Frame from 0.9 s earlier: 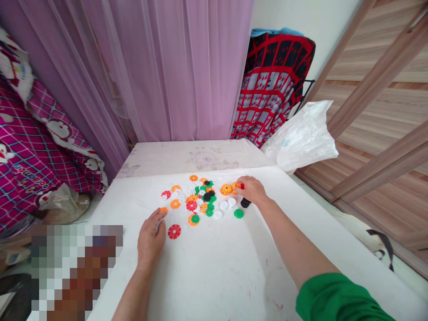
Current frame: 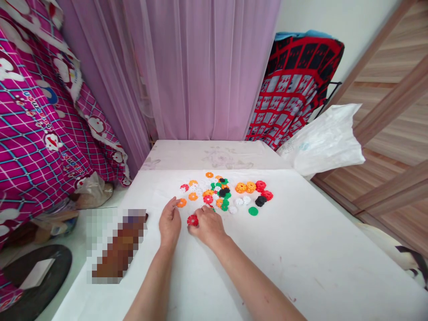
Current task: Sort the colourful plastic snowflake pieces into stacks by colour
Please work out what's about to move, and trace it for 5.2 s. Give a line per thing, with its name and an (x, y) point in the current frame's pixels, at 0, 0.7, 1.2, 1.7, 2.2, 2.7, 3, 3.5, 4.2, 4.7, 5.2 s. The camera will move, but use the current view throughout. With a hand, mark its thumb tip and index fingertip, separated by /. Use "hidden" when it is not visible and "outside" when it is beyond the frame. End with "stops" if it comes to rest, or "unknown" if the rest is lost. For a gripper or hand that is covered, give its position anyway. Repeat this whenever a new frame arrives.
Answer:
red snowflake piece: (193, 220) (253, 200) (268, 192) (268, 193) (267, 194) (267, 194) (267, 194) (267, 194) hidden hidden hidden
red snowflake piece: (208, 199) (208, 199) (208, 199) (208, 199) (208, 199) (205, 198) (204, 197) (275, 189) (266, 193) stops
left hand: (174, 208)/(179, 202) (174, 209)/(178, 202) (173, 208)/(178, 202) (175, 209)/(179, 203) (175, 208)/(180, 202) (175, 208)/(180, 202) (176, 208)/(180, 202) (177, 208)/(180, 202) (177, 208)/(179, 202) (183, 210)/(185, 205) (195, 221)/(195, 214)
right hand: (191, 226)/(195, 218) (250, 201)/(251, 199) (266, 193)/(270, 194) (252, 194)/(249, 194) (208, 201)/(210, 197) (206, 201)/(208, 199) (205, 201)/(207, 198) (274, 193)/(278, 190) (270, 196)/(272, 192) (245, 222)/(239, 223) (242, 223)/(238, 225)

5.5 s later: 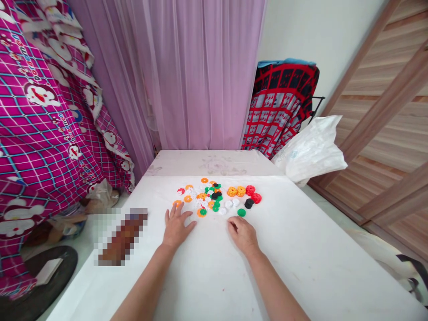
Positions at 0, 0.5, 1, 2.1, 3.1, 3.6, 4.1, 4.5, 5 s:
white snowflake piece: hidden hidden (196, 221) (224, 210) hidden hidden hidden (223, 210) (223, 210)
green snowflake piece: (203, 211) (203, 211) (203, 211) (203, 211) (203, 211) (202, 211) (203, 209) (244, 208) (241, 211)
left hand: (193, 221)/(192, 215) (196, 225)/(196, 217) (172, 213)/(172, 205) stops
right hand: (232, 224)/(228, 225) (233, 225)/(229, 226) (192, 226)/(195, 220) (224, 213)/(226, 211) (202, 215)/(206, 212) (202, 213)/(205, 213) (205, 212)/(204, 213) (244, 208)/(245, 213) (246, 209)/(247, 215)

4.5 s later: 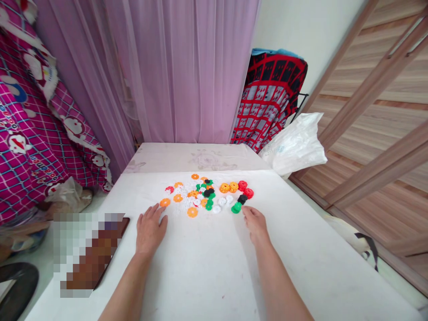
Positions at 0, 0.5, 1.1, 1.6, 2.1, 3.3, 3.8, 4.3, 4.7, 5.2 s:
green snowflake piece: (209, 207) (209, 207) (209, 207) (209, 207) (222, 203) (235, 208) hidden hidden hidden hidden
stack of green snowflake pieces: (235, 210) (235, 210) (235, 210) (235, 210) hidden (235, 209) (238, 209) (249, 208) stops
right hand: (238, 206)/(238, 210) (239, 206)/(240, 211) (238, 209)/(236, 211) (209, 209)/(209, 203) (222, 207)/(223, 197) (237, 213)/(236, 204) (238, 212)/(239, 202) (248, 210)/(251, 203) (247, 209)/(249, 203) (212, 205)/(207, 202)

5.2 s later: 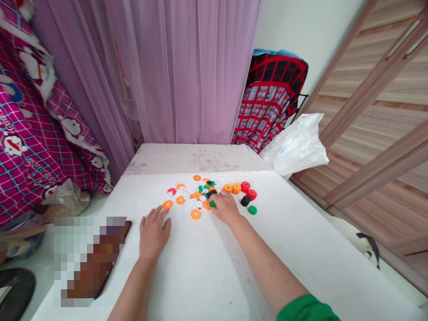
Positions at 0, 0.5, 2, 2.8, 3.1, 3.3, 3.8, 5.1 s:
green snowflake piece: (213, 204) (223, 203) (252, 209) stops
right hand: (215, 207)/(210, 203) (225, 208)/(222, 202) (200, 193)/(204, 185) (191, 203)/(191, 196) (207, 205)/(200, 204) (207, 209)/(202, 208) (198, 205)/(198, 202) (194, 206)/(190, 201)

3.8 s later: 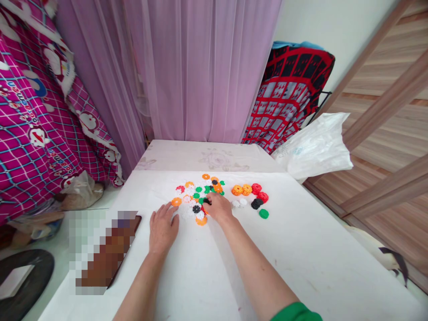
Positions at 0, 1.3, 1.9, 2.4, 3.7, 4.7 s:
green snowflake piece: (202, 201) (202, 202) (256, 203) (265, 211) stops
orange snowflake piece: (214, 209) (214, 209) (214, 209) (214, 209) (210, 210) (239, 188)
right hand: (206, 204)/(206, 201) (202, 205)/(198, 200) (253, 205)/(253, 201) (265, 213)/(264, 211) (208, 215)/(206, 208) (239, 191)/(237, 184)

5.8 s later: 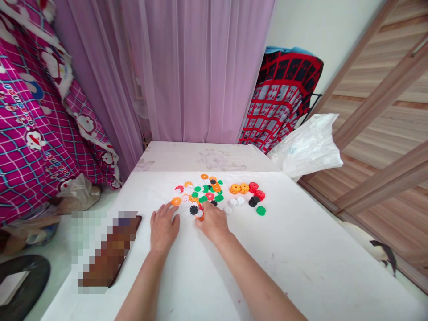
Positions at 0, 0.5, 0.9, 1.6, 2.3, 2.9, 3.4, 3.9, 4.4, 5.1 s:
orange snowflake piece: (200, 218) (236, 191) (246, 183) (245, 186) stops
white snowflake piece: hidden (205, 214) (205, 214) (205, 214) (205, 214) (211, 220) (217, 218) (229, 209) stops
left hand: (175, 215)/(178, 206) (175, 214)/(177, 207) (174, 214)/(176, 207) (174, 215)/(176, 207) (179, 215)/(183, 206) (189, 219)/(193, 216) (188, 218)/(192, 216) (187, 219)/(191, 216) (186, 218)/(190, 216) (185, 226)/(190, 214)
right hand: (200, 218)/(202, 208) (234, 198)/(235, 187) (246, 186)/(246, 177) (250, 185)/(248, 178) (216, 231)/(209, 231) (211, 222)/(209, 218) (220, 221)/(220, 214) (230, 213)/(231, 207) (237, 218)/(231, 215) (211, 223)/(205, 219)

